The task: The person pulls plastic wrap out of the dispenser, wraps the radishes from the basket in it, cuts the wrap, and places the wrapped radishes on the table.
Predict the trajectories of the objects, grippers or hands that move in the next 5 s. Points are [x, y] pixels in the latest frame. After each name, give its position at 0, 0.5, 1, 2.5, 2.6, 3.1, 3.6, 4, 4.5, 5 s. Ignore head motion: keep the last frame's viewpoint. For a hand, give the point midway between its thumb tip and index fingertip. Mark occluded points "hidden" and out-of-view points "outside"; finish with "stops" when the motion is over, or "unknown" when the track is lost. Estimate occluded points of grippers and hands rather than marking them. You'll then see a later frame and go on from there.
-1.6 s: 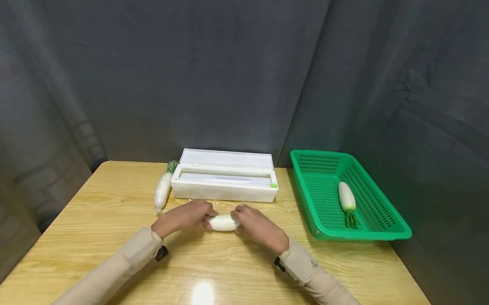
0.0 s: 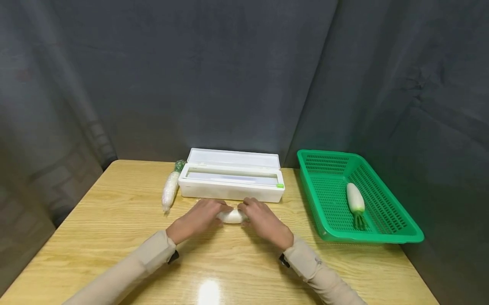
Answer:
right hand: [242, 220] [244, 218] [244, 227] [246, 221] [250, 220] [252, 226] [271, 222] [275, 221] [270, 218] [269, 223]

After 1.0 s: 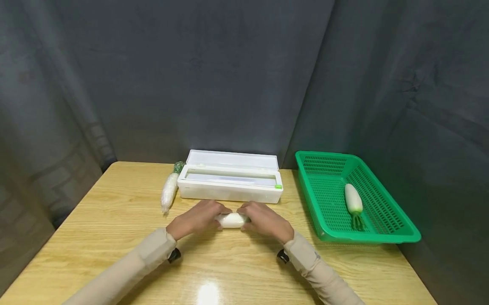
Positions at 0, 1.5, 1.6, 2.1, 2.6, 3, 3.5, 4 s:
right hand: [242, 228] [245, 221] [249, 221] [251, 226] [269, 222] [273, 222] [268, 218] [267, 224]

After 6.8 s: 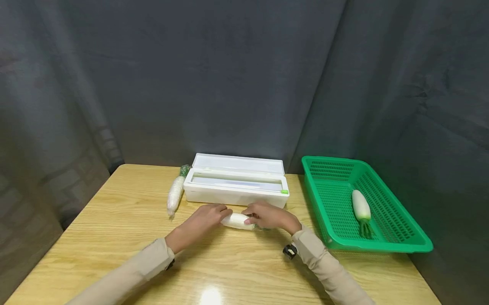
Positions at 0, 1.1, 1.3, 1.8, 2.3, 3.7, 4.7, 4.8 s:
white radish with green leaves: [239, 221] [240, 217] [239, 216] [221, 213] [207, 203] [166, 179] [166, 185] [165, 185]
left hand: [226, 218] [230, 220] [229, 223] [210, 226] [200, 217] [162, 184] [159, 194] [158, 195]
right hand: [250, 225] [247, 220] [246, 214] [258, 199] [266, 198] stops

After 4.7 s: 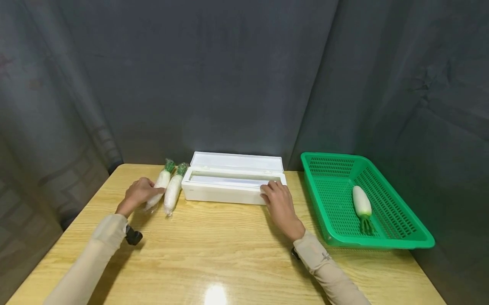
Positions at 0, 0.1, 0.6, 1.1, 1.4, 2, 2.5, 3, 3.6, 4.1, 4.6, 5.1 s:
left hand: [156, 193] [155, 194] [156, 193] [174, 175] [196, 175] [211, 180] [209, 184] [211, 182] stops
right hand: [264, 194] [264, 194] [264, 194] [264, 193] [263, 192] [264, 186] [264, 188] [266, 186] [267, 184] [267, 181] stops

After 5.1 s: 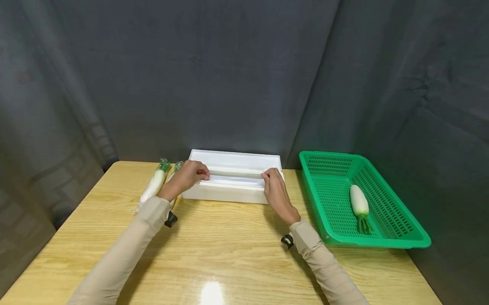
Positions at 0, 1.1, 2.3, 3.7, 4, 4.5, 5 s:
left hand: [210, 180] [218, 177] [204, 174] [198, 180] stops
right hand: [266, 177] [267, 175] [261, 182] [274, 190] stops

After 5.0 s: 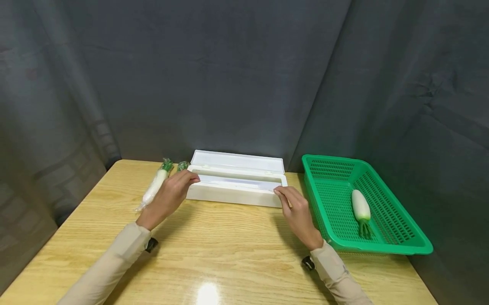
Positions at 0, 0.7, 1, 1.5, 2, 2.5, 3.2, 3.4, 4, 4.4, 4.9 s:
left hand: [199, 181] [199, 186] [196, 183] [196, 178] [196, 175] [197, 171] [195, 172] stops
right hand: [279, 194] [280, 189] [279, 190] [280, 187] [282, 185] [284, 183] [283, 184] [283, 184] [285, 185] stops

